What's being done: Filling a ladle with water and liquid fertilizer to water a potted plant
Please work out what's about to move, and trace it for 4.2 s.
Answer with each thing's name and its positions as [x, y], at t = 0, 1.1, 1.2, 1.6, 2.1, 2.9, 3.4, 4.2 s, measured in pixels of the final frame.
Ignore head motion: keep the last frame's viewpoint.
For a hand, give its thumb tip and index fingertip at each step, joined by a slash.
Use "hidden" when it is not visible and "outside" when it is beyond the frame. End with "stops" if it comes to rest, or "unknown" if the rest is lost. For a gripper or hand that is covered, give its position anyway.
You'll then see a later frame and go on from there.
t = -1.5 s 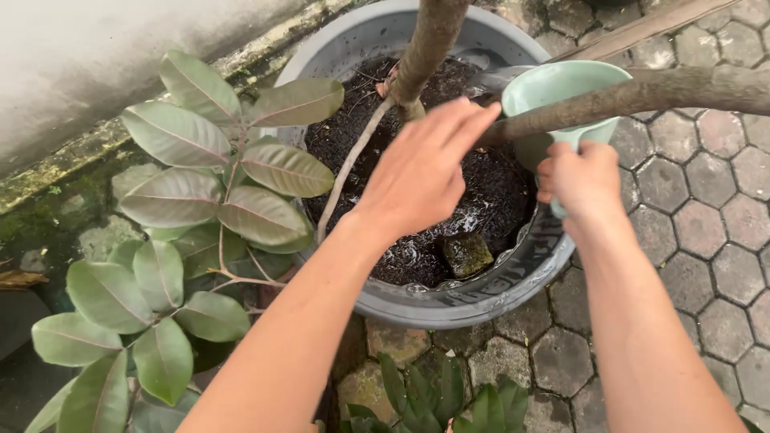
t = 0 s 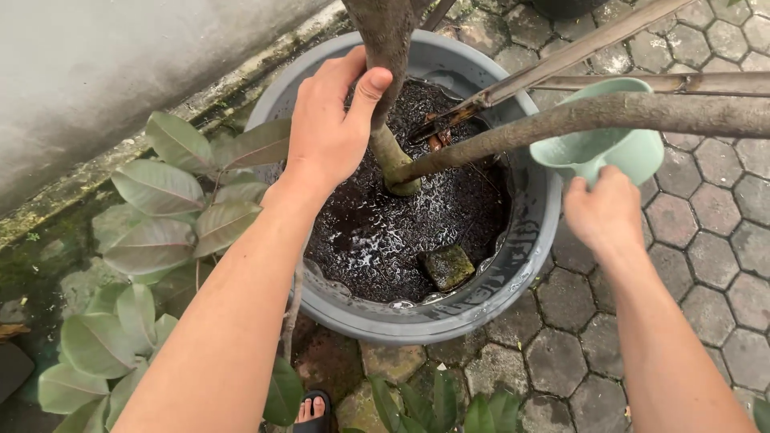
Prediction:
mint green plastic ladle: [598, 140] [453, 239] [463, 241] [486, 261] [437, 252] [562, 199] [399, 256] [483, 249]
left hand: [379, 70]/[393, 74] [377, 68]/[394, 63] [377, 70]/[393, 61] [379, 69]/[395, 49] [379, 73]/[395, 63] [379, 72]/[391, 81] [378, 76]/[388, 77] unknown
right hand: [583, 180]/[591, 192] [468, 313]/[464, 323] [480, 315]/[471, 322] [488, 336]/[496, 336] [451, 334]/[447, 323] [557, 261]/[560, 273] [401, 338]/[407, 313] [492, 307]/[486, 315]

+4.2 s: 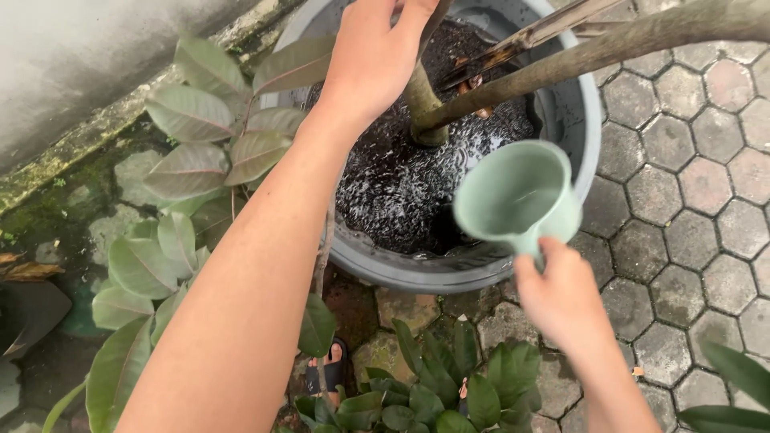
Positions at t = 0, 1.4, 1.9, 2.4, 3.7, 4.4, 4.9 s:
mint green plastic ladle: [517, 197] [467, 10] [548, 29] [640, 182] hidden hidden hidden
right hand: [523, 256]/[516, 264] [474, 80]/[487, 80] [538, 115]/[541, 103] [552, 256]/[564, 251] unknown

